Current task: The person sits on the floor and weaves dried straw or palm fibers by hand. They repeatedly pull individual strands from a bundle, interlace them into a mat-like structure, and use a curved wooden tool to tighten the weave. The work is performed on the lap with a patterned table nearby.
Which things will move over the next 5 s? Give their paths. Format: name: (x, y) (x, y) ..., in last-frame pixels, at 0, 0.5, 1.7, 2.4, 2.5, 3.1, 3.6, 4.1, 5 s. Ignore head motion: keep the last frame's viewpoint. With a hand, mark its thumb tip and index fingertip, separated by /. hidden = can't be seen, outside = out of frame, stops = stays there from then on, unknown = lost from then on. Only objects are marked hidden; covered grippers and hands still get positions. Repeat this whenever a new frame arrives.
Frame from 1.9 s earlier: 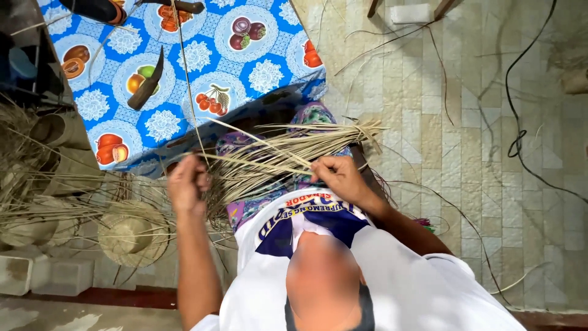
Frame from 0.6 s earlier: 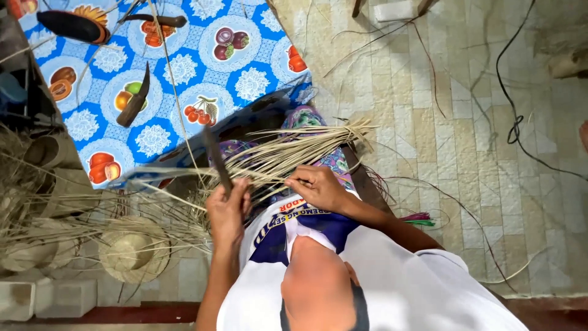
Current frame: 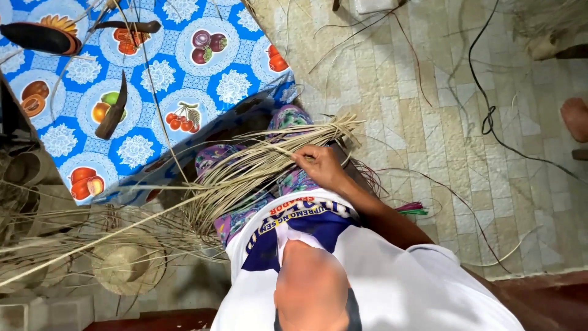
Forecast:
dark-bladed knife: (221, 182) (252, 176) (242, 189) (237, 190) (243, 189) (257, 185) (267, 182) (266, 174) (109, 196)
small bunch of long straw strips: (184, 204) (209, 179) (238, 195) (214, 192) (212, 193) (216, 175) (219, 176) (224, 158) (214, 195)
left hand: (28, 250)/(53, 246) (264, 196)/(269, 197) (263, 208)/(264, 212) (260, 201)/(263, 207) (263, 201)/(265, 207) (252, 204)/(262, 194) (263, 205)/(263, 196) (260, 198)/(262, 191) (109, 202)/(114, 197)
right hand: (294, 157)/(294, 164) (274, 191)/(277, 198) (471, 40)/(560, 13) (268, 204)/(278, 213) (270, 201)/(275, 213) (270, 189)/(271, 203) (271, 191)/(279, 201) (271, 190)/(280, 198) (302, 192)/(322, 201)

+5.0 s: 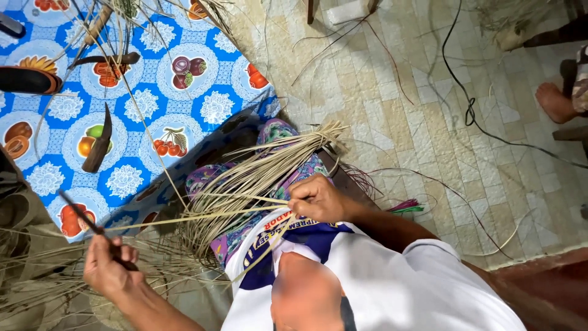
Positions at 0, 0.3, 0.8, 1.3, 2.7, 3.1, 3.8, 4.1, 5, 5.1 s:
dark-bladed knife: (96, 230) (157, 214) (262, 189) (264, 194) (266, 186) (266, 180) (189, 200) (83, 216) (235, 178) (251, 179)
small bunch of long straw strips: (202, 217) (229, 161) (217, 177) (214, 188) (207, 191) (219, 171) (216, 184) (199, 208) (236, 194) (241, 193)
left hand: (97, 237)/(101, 231) (158, 226)/(173, 210) (256, 211)/(260, 196) (259, 216)/(260, 210) (254, 210)/(247, 189) (262, 202)/(258, 188) (191, 191)/(187, 182) (90, 224)/(94, 223) (239, 199)/(241, 194) (241, 202)/(242, 199)
right hand: (288, 203)/(309, 210) (294, 176)/(290, 185) (267, 198)/(274, 209) (265, 201)/(282, 211) (270, 189)/(272, 193) (268, 191)/(264, 194) (276, 192)/(277, 199) (293, 188)/(295, 196) (282, 187)/(283, 190) (280, 189)/(281, 194)

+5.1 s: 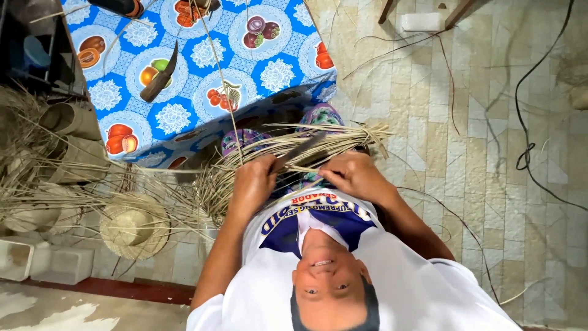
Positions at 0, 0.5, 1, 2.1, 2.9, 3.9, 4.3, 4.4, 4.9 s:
dark-bladed knife: (292, 154) (303, 161) (235, 155) (303, 164) (283, 159) (227, 169) (306, 186) (314, 183) (311, 163)
small bunch of long straw strips: (280, 163) (276, 163) (268, 155) (259, 159) (253, 165) (272, 124) (281, 140) (279, 142) (272, 121)
large tied bundle of straw: (292, 153) (292, 153) (292, 153) (292, 153) (292, 153) (285, 164) (283, 174) (282, 173) (270, 180)
left hand: (275, 172)/(278, 169) (285, 180)/(288, 170) (250, 169)/(250, 166) (292, 186)/(294, 173) (273, 175)/(274, 168) (235, 194)/(229, 178) (294, 207)/(300, 189) (299, 203)/(305, 184) (299, 186)/(301, 168)
right hand: (321, 171)/(319, 176) (316, 176)/(317, 179) (314, 168)/(313, 172) (302, 175)/(298, 175) (296, 182)/(296, 194) (318, 140)/(319, 146) (326, 153)/(328, 161) (322, 157)/(326, 165) (321, 149)/(316, 154)

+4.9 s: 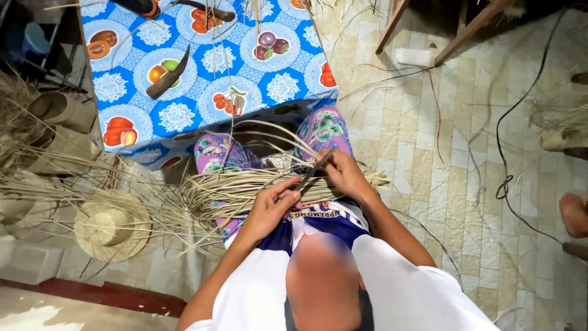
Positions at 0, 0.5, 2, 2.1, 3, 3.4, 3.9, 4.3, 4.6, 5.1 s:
dark-bladed knife: (311, 174) (302, 163) (293, 162) (277, 154) (289, 169) (301, 169) (210, 148) (115, 126) (273, 204) (283, 164)
small bunch of long straw strips: (276, 131) (268, 147) (267, 157) (253, 160) (265, 160) (270, 161) (253, 159) (230, 151) (275, 124) (236, 156)
left hand: (298, 195)/(300, 177) (295, 182)/(300, 172) (284, 177)/(287, 174) (268, 169)/(272, 168) (278, 186)/(279, 168) (294, 182)/(293, 168) (213, 148)/(210, 140) (121, 139)/(92, 132) (258, 209)/(260, 199) (276, 177)/(282, 191)
right hand: (320, 162)/(315, 166) (302, 172)/(303, 182) (300, 181)/(309, 198) (300, 181)/(307, 198) (308, 175)/(305, 170) (305, 173)/(303, 169) (312, 183)/(311, 178) (323, 182)/(326, 192) (330, 133)/(324, 135) (281, 182)/(279, 183)

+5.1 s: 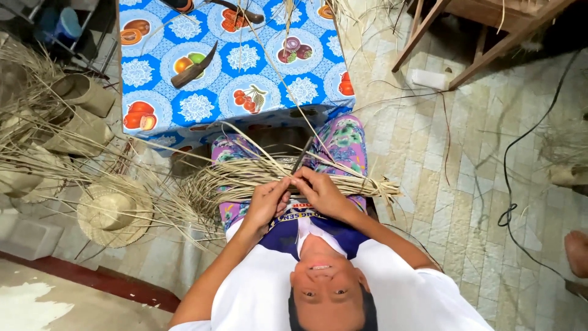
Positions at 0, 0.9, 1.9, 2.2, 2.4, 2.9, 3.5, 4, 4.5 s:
dark-bladed knife: (297, 165) (122, 155) (308, 173) (308, 166) (315, 166) (296, 179) (4, 171) (272, 177) (315, 171)
small bunch of long straw strips: (253, 152) (249, 162) (279, 144) (274, 149) (272, 162) (273, 180) (194, 177) (266, 180) (264, 193)
left hand: (288, 177)/(292, 192) (117, 160)/(137, 158) (292, 174)/(306, 174) (300, 165)/(308, 177) (307, 170)/(311, 183) (288, 175)/(292, 187) outside/(1, 140) (262, 177)/(260, 192) (308, 178)/(311, 186)
right hand: (293, 182)/(291, 183) (370, 167)/(366, 175) (319, 164)/(311, 177) (311, 171)/(311, 188) (305, 174)/(305, 192) (315, 194)/(317, 205) (364, 177)/(366, 191) (314, 172)/(323, 195) (311, 183)/(318, 201)

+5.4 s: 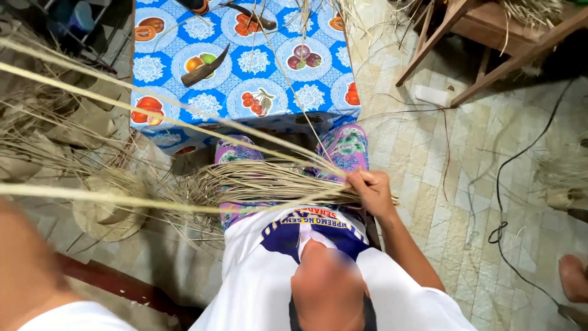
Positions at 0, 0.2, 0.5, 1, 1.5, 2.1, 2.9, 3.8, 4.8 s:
dark-bladed knife: (318, 172) (317, 171) (317, 171) (251, 159) (284, 163) (318, 168) (155, 122) (320, 173) hidden
small bunch of long straw strips: (184, 133) (234, 100) (265, 142) (258, 150) (203, 128) (256, 165) (245, 164) (266, 195) (257, 146)
left hand: outside/(6, 41) (187, 121)/(192, 125) (304, 186)/(309, 183) (252, 150)/(251, 167) (58, 109)/(143, 124) (310, 176)/(312, 188) (154, 133)/(168, 134) (312, 178)/(313, 192) (164, 112)/(177, 118)
right hand: (348, 172)/(350, 190) (328, 170)/(323, 179) (314, 176)/(310, 180) (320, 186)/(315, 188) (345, 170)/(341, 183) (311, 178)/(313, 193) (354, 189)/(362, 205) (320, 181)/(329, 199) (372, 163)/(365, 173)

